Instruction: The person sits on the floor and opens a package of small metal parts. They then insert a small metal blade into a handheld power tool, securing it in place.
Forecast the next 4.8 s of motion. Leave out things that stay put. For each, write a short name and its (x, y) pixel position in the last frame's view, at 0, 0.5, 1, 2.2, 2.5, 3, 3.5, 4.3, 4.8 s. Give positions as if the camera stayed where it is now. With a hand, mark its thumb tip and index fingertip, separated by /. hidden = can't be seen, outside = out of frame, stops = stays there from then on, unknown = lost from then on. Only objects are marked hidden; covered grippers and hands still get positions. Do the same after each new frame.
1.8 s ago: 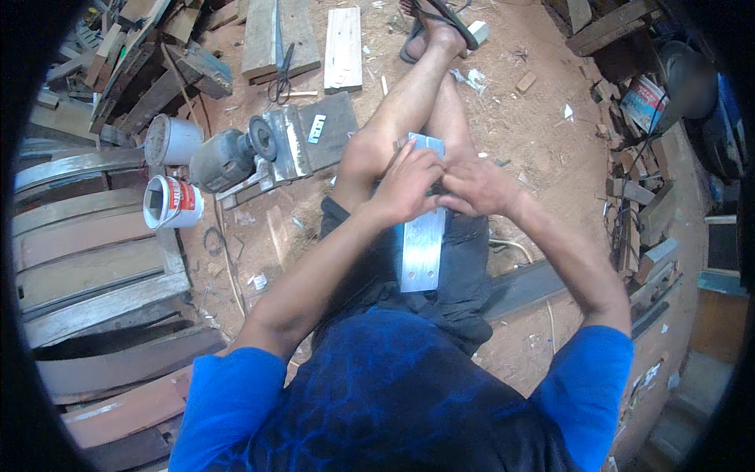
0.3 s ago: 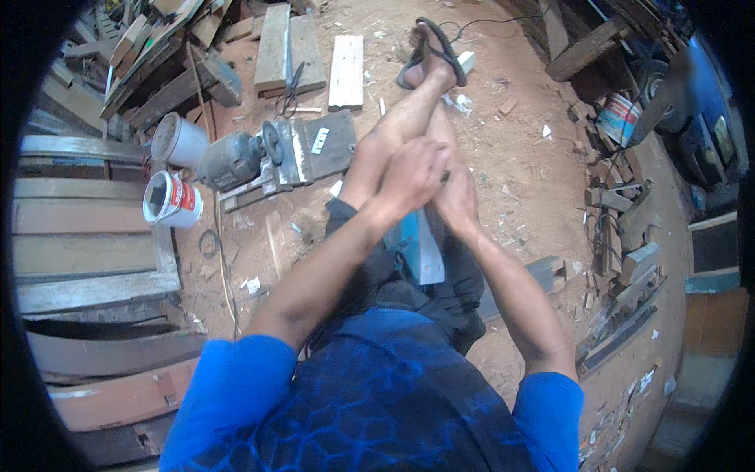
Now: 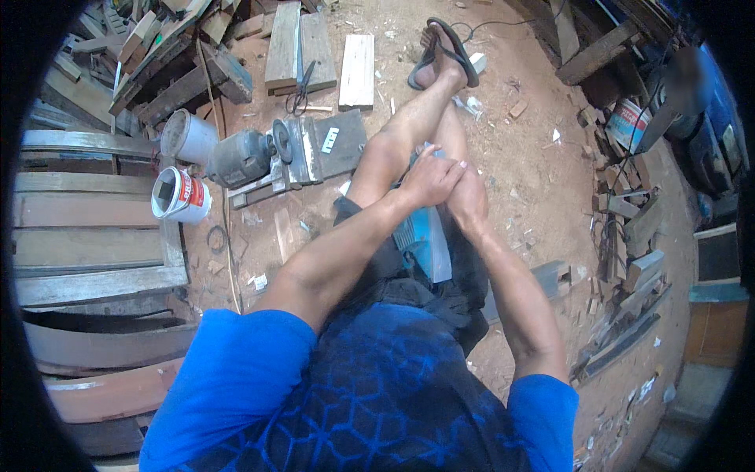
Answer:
dark T-handle socket wrench: hidden hidden hidden hidden (493, 174) (506, 198) (523, 213) stops
left hand: (463, 166)/(457, 175) (456, 165)/(454, 168) (427, 182)/(428, 177) (422, 190)/(414, 182) (423, 190)/(415, 184) (417, 194)/(413, 192) (418, 208)/(417, 189) (420, 196)/(418, 186) (421, 186)/(420, 183)
right hand: (446, 174)/(449, 173) (434, 174)/(437, 165) (460, 190)/(460, 183) (442, 193)/(438, 190) (466, 202)/(456, 199) (501, 204)/(502, 186) (452, 216)/(457, 202) (444, 204)/(444, 196) (442, 193)/(444, 190)

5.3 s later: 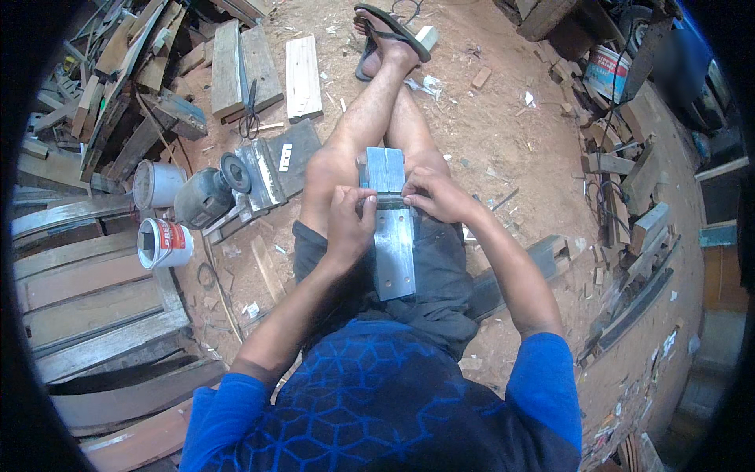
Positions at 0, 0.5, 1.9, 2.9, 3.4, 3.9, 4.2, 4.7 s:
slotted metal planer blade: (389, 197) (392, 181) (387, 163) (392, 163) (377, 158) (286, 155) (293, 155) (304, 169)
left hand: (374, 198)/(370, 195) (380, 176)/(378, 171) (376, 175)/(374, 168) (386, 176)/(393, 155) (375, 178)/(366, 155) (299, 170)/(296, 162) (302, 159)/(291, 155) (358, 192)/(353, 182)
right hand: (407, 201)/(409, 194) (407, 193)/(406, 190) (404, 178)/(407, 165) (396, 185)/(397, 168) (382, 176)/(384, 161) (415, 178)/(413, 169) (417, 211)/(418, 196) (407, 222)/(415, 204)

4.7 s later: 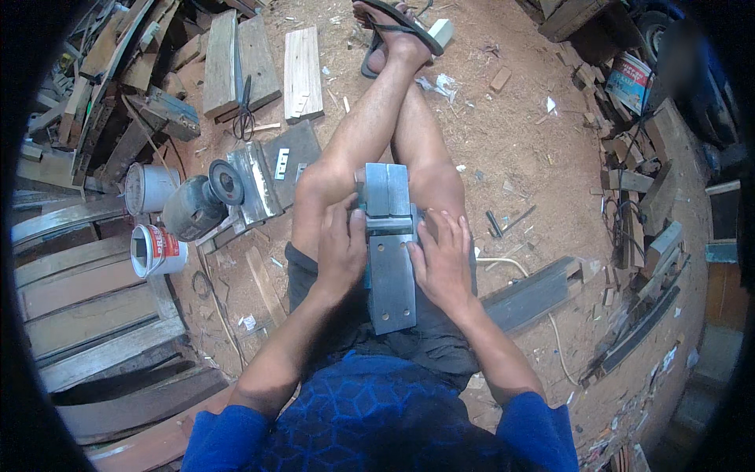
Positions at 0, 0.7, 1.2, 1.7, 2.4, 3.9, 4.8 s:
teal electric planer with silver sole: (389, 248) (391, 250) (401, 246) (407, 250) (408, 254) (413, 252) (391, 246)
dark T-handle socket wrench: (501, 228) (501, 228) (501, 228) (501, 228) (508, 219) (418, 253) (370, 211)
left hand: (361, 214)/(355, 201) (364, 213)/(359, 200) (366, 211)/(374, 195) (389, 225)/(383, 199) (395, 237)/(377, 204) (398, 222)/(379, 192) (390, 230)/(376, 189)
right hand: (415, 249)/(424, 228) (417, 246)/(430, 221) (446, 222)/(435, 215) (497, 215)/(500, 208) (501, 202)/(505, 202) (419, 207)/(423, 213) (365, 200)/(388, 194)

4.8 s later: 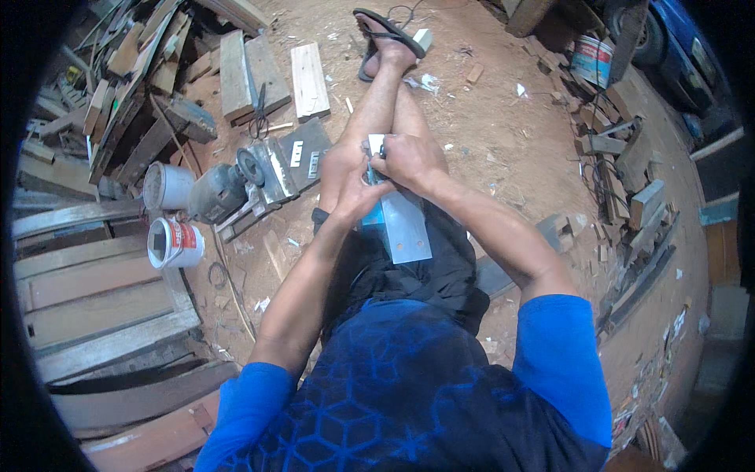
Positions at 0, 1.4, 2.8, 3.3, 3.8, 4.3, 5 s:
teal electric planer with silver sole: (396, 205) (416, 204) (406, 199) (401, 199) (404, 206) (411, 211) (417, 210)
dark T-handle socket wrench: (380, 153) (432, 188) (413, 159) (404, 154) (411, 161) (409, 133) (406, 187)
left hand: (394, 189)/(380, 162) (408, 180)/(385, 154) (403, 171)/(379, 150) (391, 174)/(363, 157) (396, 179)/(379, 163) (397, 187)/(376, 170) (402, 187)/(385, 162)
right hand: (373, 160)/(390, 157) (437, 161)/(453, 180) (417, 163)/(427, 160) (405, 160)/(420, 159) (417, 176)/(427, 162) (424, 152)/(426, 151) (410, 171)/(421, 188)

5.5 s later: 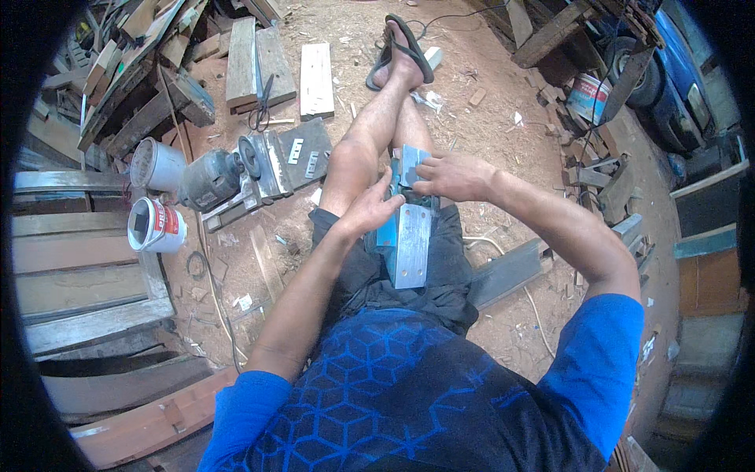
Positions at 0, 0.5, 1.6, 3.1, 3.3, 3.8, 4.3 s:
dark T-handle socket wrench: (414, 173) (443, 201) (445, 184) (485, 209) stops
left hand: (400, 198)/(385, 170) (407, 191)/(382, 168) (397, 190)/(379, 167) (390, 208)/(385, 189) (384, 202)/(380, 188) (385, 193)/(384, 185) (387, 188)/(382, 185)
right hand: (432, 190)/(420, 183) (445, 192)/(446, 209) (446, 193)/(447, 182) (429, 200)/(432, 187) (430, 200)/(433, 187) (415, 197)/(415, 190) (406, 189)/(407, 186)

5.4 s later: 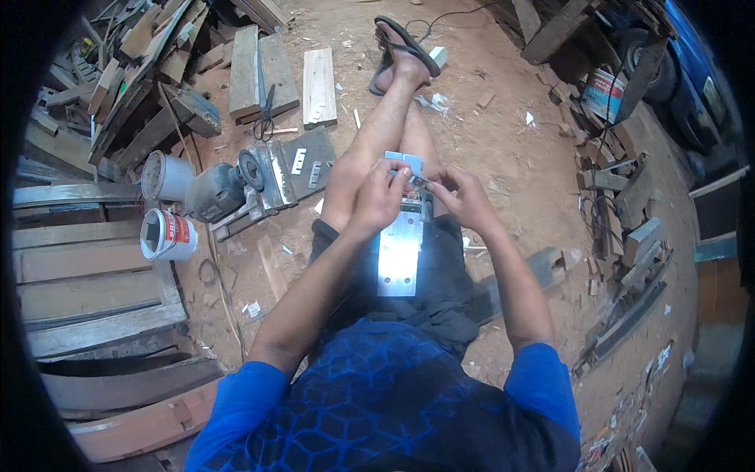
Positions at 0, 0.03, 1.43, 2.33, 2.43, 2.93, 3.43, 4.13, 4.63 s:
slotted metal planer blade: (414, 179) (417, 173) (458, 174) (399, 204) (401, 200) (407, 181) (409, 181) (413, 178) (416, 158)
left hand: (404, 170)/(402, 167) (402, 168)/(401, 165) (386, 177)/(391, 174) (380, 170)/(407, 187) (380, 170)/(409, 186) (397, 187)/(397, 173) (394, 188)/(393, 174) (403, 184)/(404, 170) (319, 178)/(309, 172)
right hand: (434, 184)/(434, 176) (436, 182)/(437, 174) (449, 187)/(458, 173) (411, 186)/(410, 175) (416, 184)/(414, 175) (430, 180)/(431, 170) (431, 175)/(429, 169) (432, 173)/(437, 168) (427, 156)/(433, 150)

